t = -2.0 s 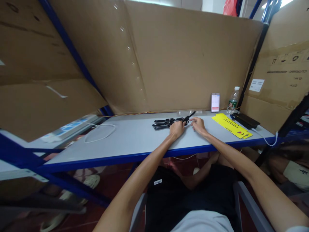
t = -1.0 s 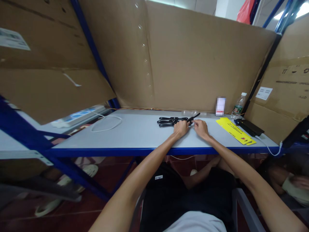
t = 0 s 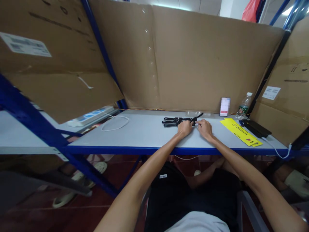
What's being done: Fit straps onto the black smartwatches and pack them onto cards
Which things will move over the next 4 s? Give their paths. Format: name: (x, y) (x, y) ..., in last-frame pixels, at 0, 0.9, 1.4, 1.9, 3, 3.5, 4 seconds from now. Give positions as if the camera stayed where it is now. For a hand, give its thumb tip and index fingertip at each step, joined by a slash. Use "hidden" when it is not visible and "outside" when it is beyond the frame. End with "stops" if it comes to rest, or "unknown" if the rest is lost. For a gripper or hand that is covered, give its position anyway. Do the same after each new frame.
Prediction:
black watch strap: (194, 120) (195, 120) (196, 121) (197, 121) (192, 117) (166, 119) (142, 120)

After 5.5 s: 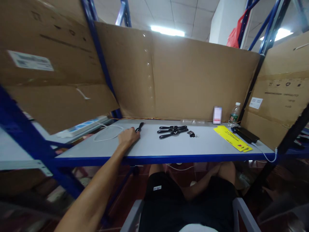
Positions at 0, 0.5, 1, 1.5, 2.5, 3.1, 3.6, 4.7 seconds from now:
small black box with white label: hidden hidden (284, 155) (229, 125) (211, 126) (217, 127) (211, 125) (217, 126)
left hand: (139, 132)/(134, 133) (138, 132)/(134, 132) (139, 132)/(135, 132) (174, 128)/(174, 126) (214, 132)/(207, 124) (215, 129)/(211, 126) (211, 128)/(207, 124) (216, 129)/(212, 126)

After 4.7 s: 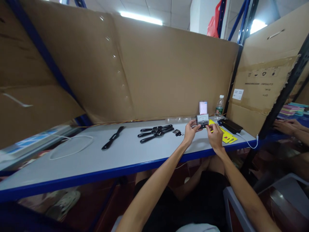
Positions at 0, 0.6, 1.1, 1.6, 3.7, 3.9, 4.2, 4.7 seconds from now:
black watch strap: (159, 135) (159, 135) (159, 135) (159, 135) (158, 135) (162, 133) (163, 133) (165, 134)
black smartwatch body: (159, 133) (159, 133) (159, 133) (159, 133) (159, 134) (162, 133) (164, 133) (166, 134)
small black box with white label: (203, 121) (203, 123) (203, 123) (205, 126) hidden hidden hidden hidden
left hand: (202, 124)/(198, 121) (203, 128)/(198, 125) (204, 131)/(197, 125) (210, 130)/(201, 128) (153, 137)/(154, 137) (158, 136)/(159, 134) (160, 137)/(161, 133) (163, 134)/(162, 135)
right hand: (207, 125)/(207, 127) (208, 125)/(208, 127) (209, 128)/(208, 129) (204, 133)/(210, 123) (223, 127)/(222, 130) (172, 129)/(174, 132) (166, 133)/(169, 134) (167, 134)/(168, 135)

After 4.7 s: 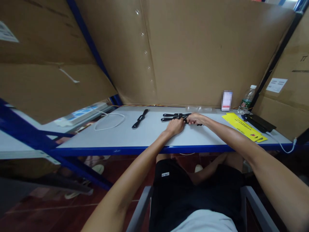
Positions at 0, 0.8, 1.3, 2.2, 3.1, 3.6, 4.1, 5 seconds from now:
right hand: (188, 122)/(189, 123) (196, 118)/(191, 118) (195, 119)/(189, 118) (195, 119)/(189, 120) (193, 120)/(188, 120) (196, 119)/(188, 119) (191, 119)/(189, 118) (192, 121)/(188, 120)

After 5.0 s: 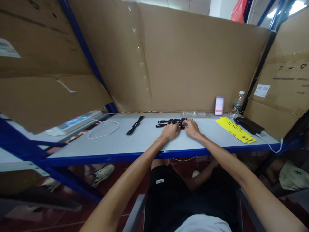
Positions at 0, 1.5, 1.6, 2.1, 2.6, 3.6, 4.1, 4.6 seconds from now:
black watch strap: (181, 124) (181, 125) (181, 124) (181, 124) (181, 124) (180, 125) (183, 121) (178, 116)
left hand: (179, 127)/(178, 128) (179, 127)/(177, 127) (179, 127)/(177, 127) (179, 127)/(177, 127) (179, 127)/(177, 128) (179, 127)/(177, 128) (178, 125)/(176, 126) (174, 121)/(174, 124)
right hand: (186, 126)/(182, 126) (184, 125)/(184, 122) (185, 126)/(183, 125) (186, 126)/(183, 123) (186, 127)/(183, 124) (184, 123)/(184, 123) (187, 121)/(187, 123) (184, 119)/(186, 124)

